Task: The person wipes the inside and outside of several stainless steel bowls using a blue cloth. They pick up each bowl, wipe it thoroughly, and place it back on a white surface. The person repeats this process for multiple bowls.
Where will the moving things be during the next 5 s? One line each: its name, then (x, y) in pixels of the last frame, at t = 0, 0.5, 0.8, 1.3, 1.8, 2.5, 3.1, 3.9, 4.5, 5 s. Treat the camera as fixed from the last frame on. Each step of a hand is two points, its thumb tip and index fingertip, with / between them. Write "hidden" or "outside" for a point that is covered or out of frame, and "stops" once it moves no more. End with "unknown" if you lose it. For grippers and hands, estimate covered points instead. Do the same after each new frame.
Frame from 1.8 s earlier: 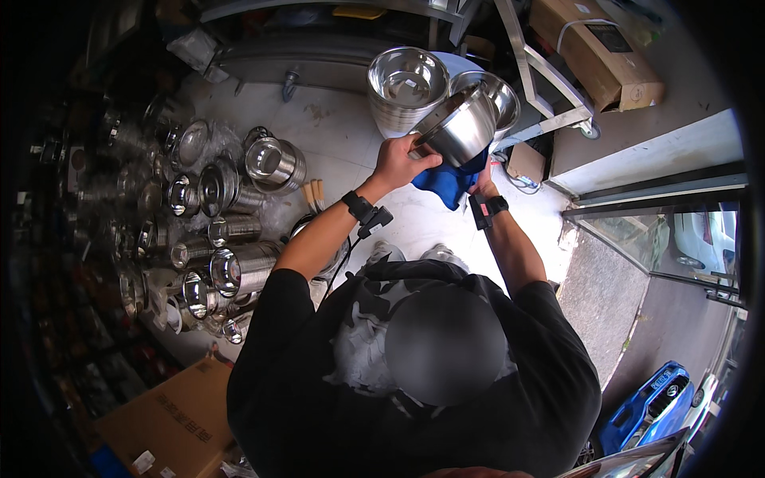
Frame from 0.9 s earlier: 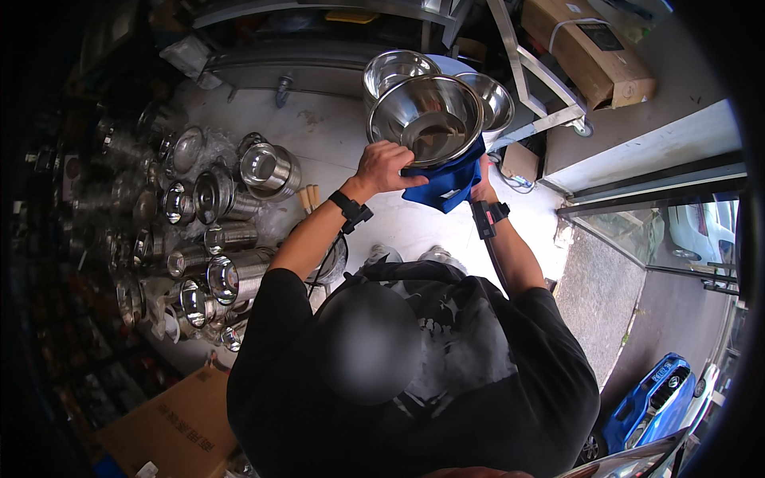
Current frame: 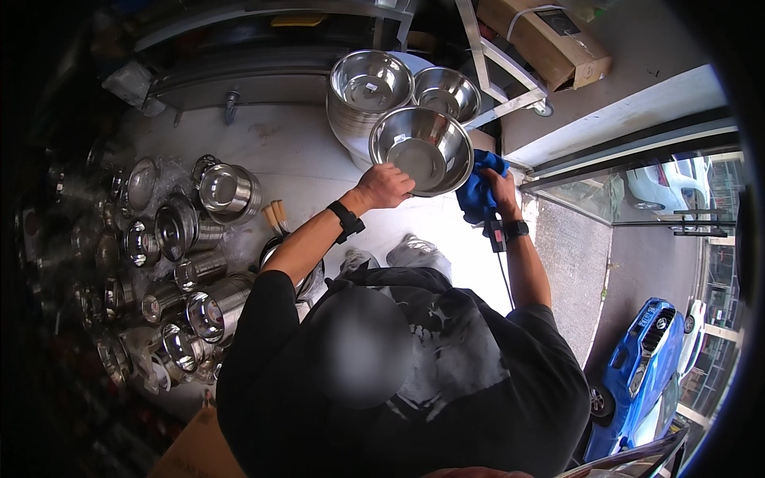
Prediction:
blue cloth: (479, 184) (506, 139) (498, 98) (479, 90) (477, 95) (472, 95) (417, 136) (417, 135) (429, 134) (453, 158)
stainless steel bowl: (421, 151) (456, 113) (452, 93) (441, 100) (438, 103) (448, 96) stops
stainless steel bowl: (371, 82) (371, 82) (371, 82) (371, 82) (371, 82) (371, 82) (370, 83) (373, 80) (378, 75) (397, 97)
left hand: (408, 194)/(402, 189) (444, 148)/(442, 148) (453, 122)/(453, 123) (451, 128)/(447, 124) (453, 137)/(443, 129) (371, 82)/(368, 79) (340, 89)/(332, 87) (345, 84)/(340, 83) (347, 85)/(346, 80) (356, 112)/(349, 100)
right hand: (483, 168)/(479, 163) (498, 131)/(502, 124) (494, 97)/(499, 88) (478, 94)/(481, 85) (474, 99)/(478, 88) (472, 83)/(467, 68) (408, 107)/(419, 118) (408, 109)/(419, 118) (422, 104)/(423, 111) (449, 129)/(446, 130)

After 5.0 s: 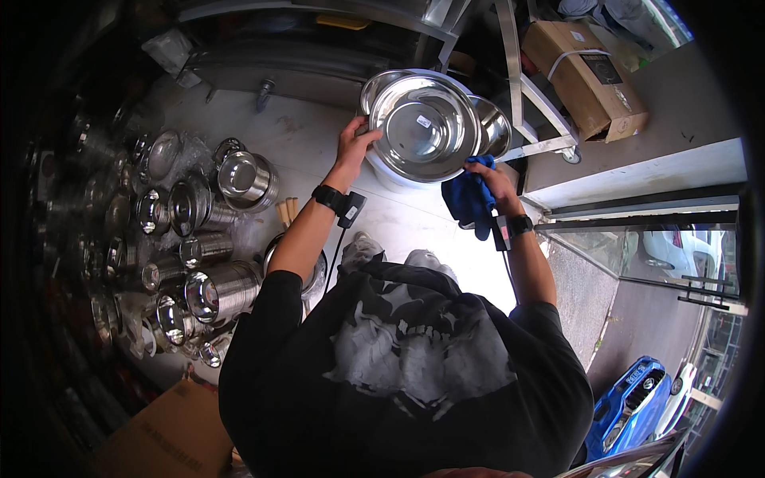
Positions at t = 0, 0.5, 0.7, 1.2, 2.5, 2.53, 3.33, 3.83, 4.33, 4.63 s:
blue cloth: (469, 197) (492, 254) (490, 255) (462, 209) (441, 207) (439, 207) (429, 211) (450, 224) (453, 214) (412, 195)
stainless steel bowl: (423, 127) (438, 215) (434, 215) (419, 221) (416, 220) (420, 220) (409, 218) (415, 221) (402, 206) (422, 212)
left hand: (379, 133)/(376, 119) (393, 206)/(402, 205) (392, 220)/(400, 217) (388, 223)/(387, 205) (386, 209)/(387, 200) (389, 210)/(389, 200) (379, 202)/(382, 194) (392, 212)/(384, 190) (376, 199)/(365, 185) (385, 198)/(385, 190)
right hand: (470, 167)/(467, 166) (486, 234)/(480, 228) (484, 238)/(482, 227) (436, 217)/(423, 199) (433, 197)/(433, 187) (429, 197)/(431, 187) (422, 223)/(407, 205) (429, 235)/(425, 229) (445, 199)/(443, 184) (412, 177)/(409, 173)

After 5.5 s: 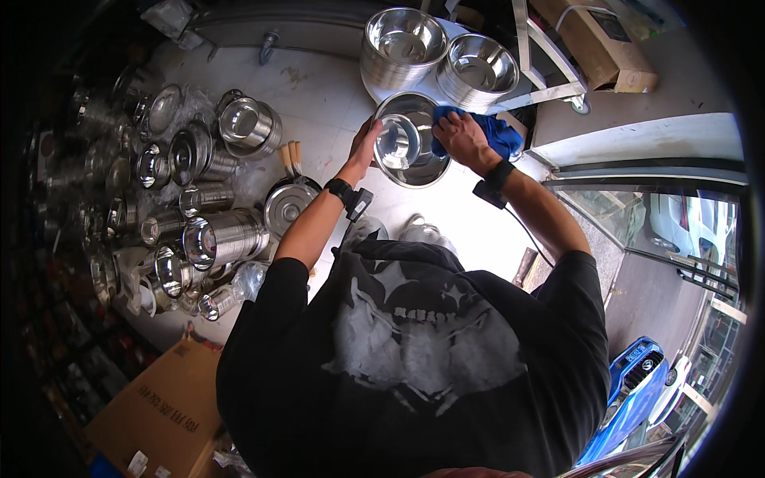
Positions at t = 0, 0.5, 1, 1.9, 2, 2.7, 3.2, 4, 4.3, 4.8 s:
blue cloth: (484, 134) (459, 149) (461, 145) (463, 134) (463, 127) (463, 74) (456, 61) (431, 130) (435, 144) (414, 120)
stainless steel bowl: (411, 139) (418, 131) (386, 97) (405, 109) (404, 103) (417, 80) (443, 100) (409, 63) (421, 89) (387, 55)
left hand: (380, 121)/(382, 120) (390, 129)/(382, 105) (355, 113)/(349, 105) (370, 141)/(369, 130) (378, 137)/(372, 126) (425, 106)/(410, 101) (424, 124)/(415, 114) (411, 120)/(388, 112) (412, 139)/(392, 135) (399, 106)/(380, 103)
right hand: (445, 141)/(441, 134) (435, 159)/(427, 151) (459, 123)/(459, 122) (470, 101)/(458, 101) (475, 95)/(464, 93) (452, 87)/(476, 67) (481, 77)/(456, 73) (468, 91)/(429, 83) (479, 92)/(446, 84) (433, 98)/(442, 85)

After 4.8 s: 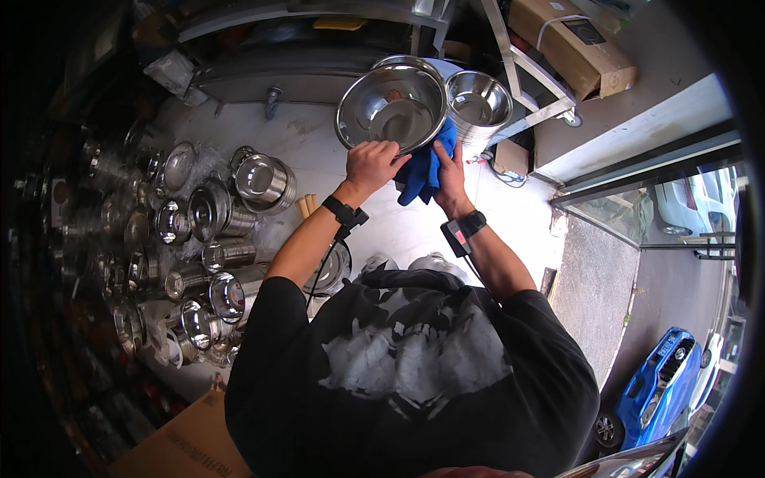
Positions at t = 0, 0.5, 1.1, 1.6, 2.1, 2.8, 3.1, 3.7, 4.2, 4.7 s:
blue cloth: (423, 167) (505, 170) (526, 91) (520, 86) (516, 90) (525, 107) (483, 89) (468, 114) (477, 99) (491, 148)
stainless steel bowl: (391, 110) (450, 114) (486, 95) (481, 97) stops
stainless steel bowl: (403, 61) (403, 61) (403, 61) (403, 61) (403, 61) (403, 61) (403, 61) (401, 82) (403, 61) (436, 121)
left hand: (408, 157)/(391, 156) (452, 160)/(443, 154) (484, 129)/(482, 128) (494, 134)/(483, 129) (490, 137)/(480, 132) (480, 131)/(475, 119) (385, 94)/(375, 89) (380, 99)/(370, 95) (374, 79)/(366, 72) (402, 148)/(411, 147)
right hand: (438, 144)/(443, 130) (510, 163)/(507, 146) (516, 99)/(520, 97) (510, 99)/(513, 98) (505, 101)/(509, 100) (526, 97)/(518, 92) (481, 88)/(482, 91) (444, 91)/(454, 90) (456, 71)/(464, 77) (475, 125)/(479, 127)

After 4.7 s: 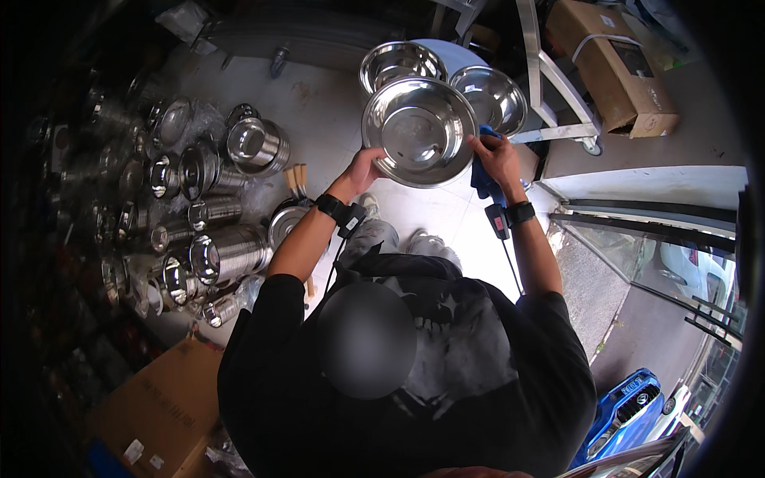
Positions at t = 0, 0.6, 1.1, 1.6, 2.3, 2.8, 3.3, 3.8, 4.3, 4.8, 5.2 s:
blue cloth: (484, 167) (419, 141) (387, 155) (417, 134) (400, 186) (417, 146) (388, 167) (388, 170) (441, 135) (444, 178) (451, 186)
stainless steel bowl: (420, 131) (422, 158) (410, 147) (413, 158) (408, 160) (405, 155) (410, 147) (402, 148) (402, 158) (373, 127) (404, 143)
left hand: (382, 150)/(393, 149) (390, 171)/(389, 159) (377, 163)/(374, 134) (377, 163)/(384, 145) (382, 165)/(374, 132) (382, 148)/(369, 131) (374, 142)/(368, 128) (370, 144)/(362, 127) (378, 151)/(369, 131) (347, 142)/(332, 116) (366, 157)/(365, 147)
right hand: (471, 138)/(478, 139) (413, 167)/(421, 125) (396, 182)/(378, 153) (415, 157)/(390, 148) (403, 192)/(396, 168) (422, 121)/(422, 119) (381, 139)/(376, 138) (386, 184)/(379, 166) (427, 153)/(412, 140) (439, 174)/(438, 159) (447, 161)/(452, 151)

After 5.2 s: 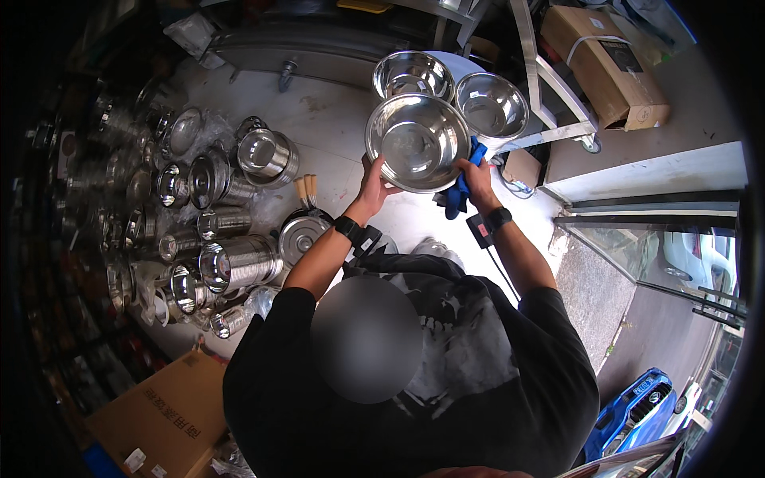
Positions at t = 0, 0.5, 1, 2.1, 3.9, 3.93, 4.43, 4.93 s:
blue cloth: (461, 184) (472, 203) (407, 170) (430, 220) (426, 194) (426, 195) (435, 202) (488, 213)
stainless steel bowl: (417, 143) (420, 183) (400, 199) (382, 183) (370, 161) (371, 160) (385, 177) (422, 177)
left hand: (381, 156)/(379, 149) (395, 218)/(391, 212) (377, 173)/(389, 185) (351, 177)/(362, 179) (326, 169)/(343, 165) (324, 168)/(341, 164) (352, 172)/(358, 182) (416, 202)/(408, 191)
right hand: (457, 160)/(461, 151) (471, 167)/(460, 173) (408, 202)/(404, 172) (437, 193)/(436, 191) (433, 178)/(439, 165) (434, 178)/(439, 167) (439, 183)/(444, 169) (492, 189)/(489, 185)

